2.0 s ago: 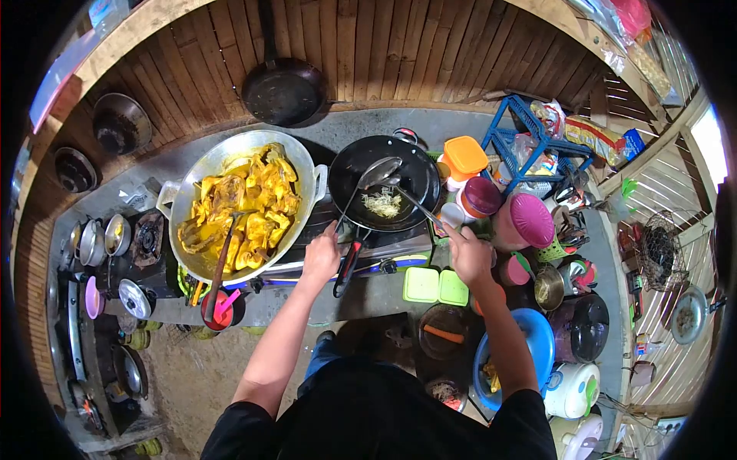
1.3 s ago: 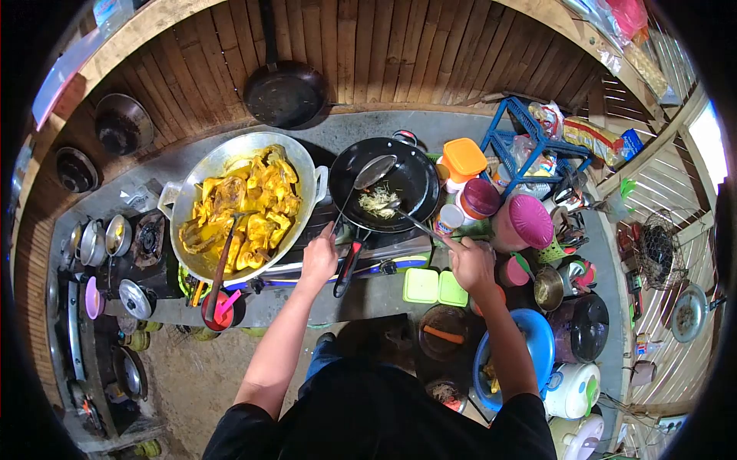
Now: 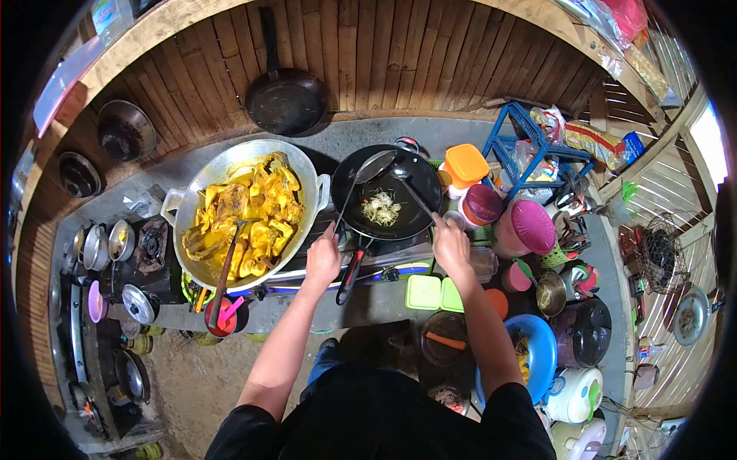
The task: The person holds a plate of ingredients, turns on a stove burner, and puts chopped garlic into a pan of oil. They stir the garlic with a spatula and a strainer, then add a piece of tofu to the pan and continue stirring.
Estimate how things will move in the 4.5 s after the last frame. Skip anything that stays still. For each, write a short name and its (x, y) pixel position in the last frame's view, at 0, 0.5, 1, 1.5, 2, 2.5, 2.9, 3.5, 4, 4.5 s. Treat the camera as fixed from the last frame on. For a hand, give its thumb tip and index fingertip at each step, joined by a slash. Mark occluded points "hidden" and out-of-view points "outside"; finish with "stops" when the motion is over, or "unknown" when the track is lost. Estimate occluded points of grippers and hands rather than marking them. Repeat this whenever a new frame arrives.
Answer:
metal spatula: (418, 198) (412, 218) (406, 198) (408, 203) (416, 235) (423, 230) (427, 212) (424, 219) (427, 219) (431, 224)
left hand: (335, 238)/(333, 223) (335, 236)/(332, 223) (335, 237)/(332, 225) (336, 236)/(333, 224) (336, 241)/(334, 229) (339, 247)/(337, 240) (338, 245)/(339, 242) (340, 244)/(344, 242) (346, 246)/(346, 235) (342, 236)/(341, 227)
right hand: (438, 230)/(436, 214) (440, 247)/(435, 229) (432, 235)/(426, 215) (429, 230)/(427, 216) (447, 263)/(443, 247) (454, 265)/(449, 251) (450, 252)/(451, 238) (453, 257)/(452, 241) (457, 258)/(457, 242) (459, 261)/(458, 245)

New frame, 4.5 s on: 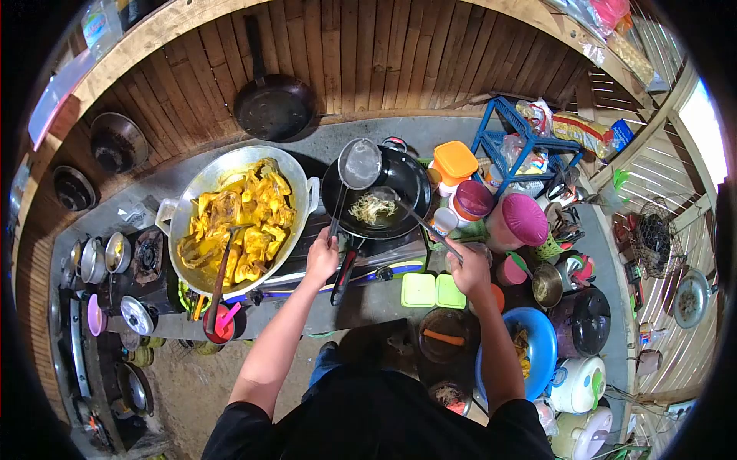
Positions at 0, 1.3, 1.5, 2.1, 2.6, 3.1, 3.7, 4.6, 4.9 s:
metal mesh strainer: (357, 171) (346, 178) (348, 179) (347, 179) (347, 181) (346, 182) (346, 193) (347, 187) (360, 186)
metal spatula: (420, 221) (419, 207) (419, 201) (424, 203) (402, 230) (405, 225) (406, 216) (414, 204) (408, 211)
left hand: (333, 237)/(332, 228) (326, 249)/(323, 238) (327, 250)/(325, 237) (328, 250)/(326, 238) (327, 253)/(324, 241) (327, 253)/(324, 242) (318, 258)/(316, 240) (319, 257)/(318, 240) (327, 259)/(327, 243)
right hand: (450, 256)/(448, 239) (442, 236)/(441, 228) (437, 226)/(439, 217) (448, 234)/(449, 225) (430, 245)/(429, 238) (434, 250)/(431, 240) (434, 244)/(433, 232) (450, 245)/(447, 229) (443, 250)/(441, 234)

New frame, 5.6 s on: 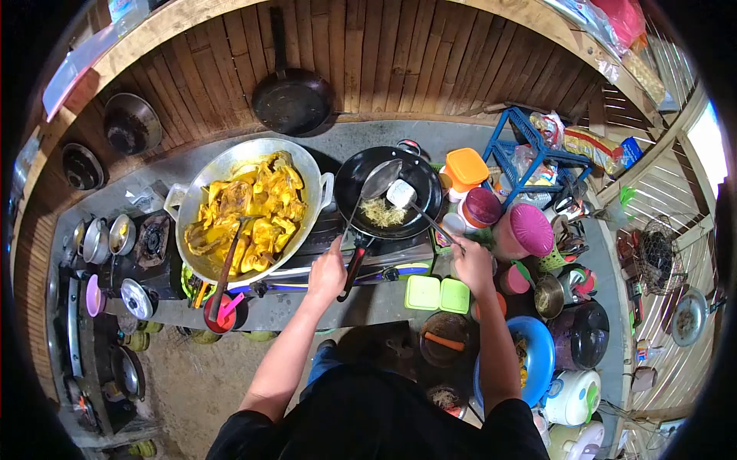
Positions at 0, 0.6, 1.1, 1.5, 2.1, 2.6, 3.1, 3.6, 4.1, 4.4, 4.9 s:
metal mesh strainer: (377, 184) (374, 189) (378, 185) (380, 183) (368, 179) (367, 177) (368, 177) (365, 178) (364, 183) stops
metal spatula: (426, 216) (432, 215) (420, 215) (418, 216) (426, 219) (416, 224) (425, 205) (429, 209) (418, 228) (430, 205) (409, 222)
right hand: (454, 245)/(453, 236) (461, 247)/(461, 239) (453, 260)/(453, 243) (452, 260)/(451, 244) (453, 253)/(454, 241) (445, 249)/(445, 242) (443, 233)/(444, 225) (454, 240)/(455, 228) (444, 250)/(444, 238) (448, 235)/(450, 227) (434, 246)/(434, 234)

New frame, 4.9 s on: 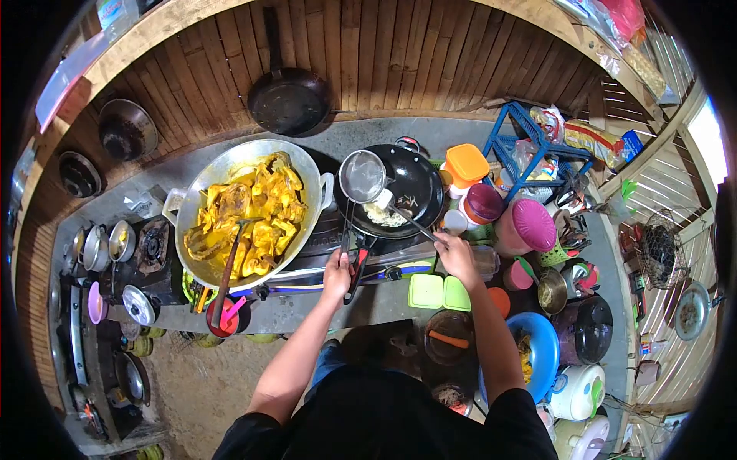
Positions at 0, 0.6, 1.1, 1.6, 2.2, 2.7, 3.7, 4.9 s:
metal mesh strainer: (360, 183) (354, 179) (345, 176) (352, 175) (358, 175) stops
metal spatula: (411, 221) (433, 216) (436, 203) (416, 216) (426, 209) (419, 212) (417, 219) (417, 219)
right hand: (437, 245)/(436, 233) (454, 248)/(455, 238) (455, 234)/(456, 225) (444, 238)/(443, 229) (450, 237)/(451, 228) (440, 253)/(437, 233) (406, 279)/(408, 272) (392, 276)/(392, 266)

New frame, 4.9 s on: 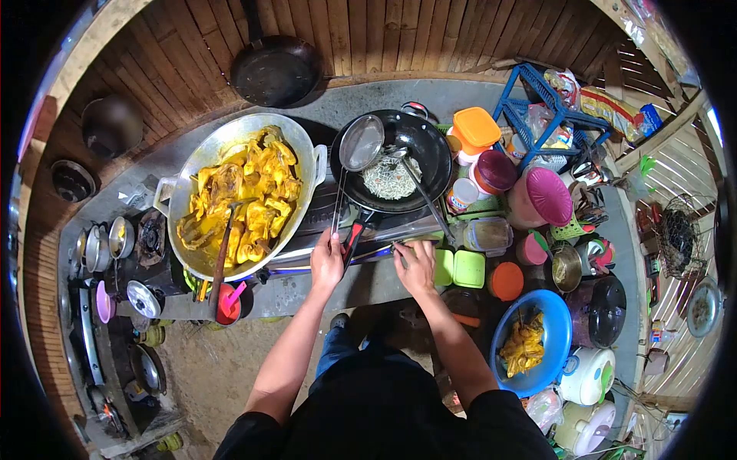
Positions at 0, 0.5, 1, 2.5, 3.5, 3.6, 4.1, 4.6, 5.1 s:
metal spatula: (424, 192) (426, 183) (424, 201) (423, 198) (434, 172) (449, 168) (424, 197) (447, 181) (431, 176)
right hand: (397, 255)/(397, 245) (448, 221)/(446, 203) (458, 220)/(455, 218) (455, 217)/(452, 208) (464, 202)/(460, 192) (473, 199)/(470, 187) (457, 218)/(454, 210) (473, 209)/(471, 199) (464, 206)/(460, 195)

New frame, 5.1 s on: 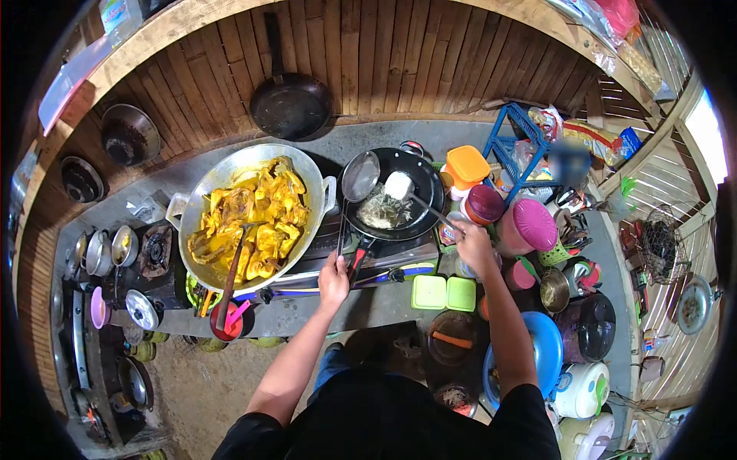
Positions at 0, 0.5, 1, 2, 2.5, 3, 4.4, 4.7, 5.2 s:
metal spatula: (426, 206) (417, 209) (440, 200) (421, 199) (438, 199) (423, 229) (437, 211) (420, 226) (437, 200)
right hand: (455, 232)/(452, 223) (441, 227)/(440, 222) (465, 224)/(463, 215) (443, 220)/(443, 211) (463, 223)/(462, 212) (452, 243)/(450, 235) (463, 234)/(463, 226) (452, 245)/(450, 236) (458, 227)/(458, 217)

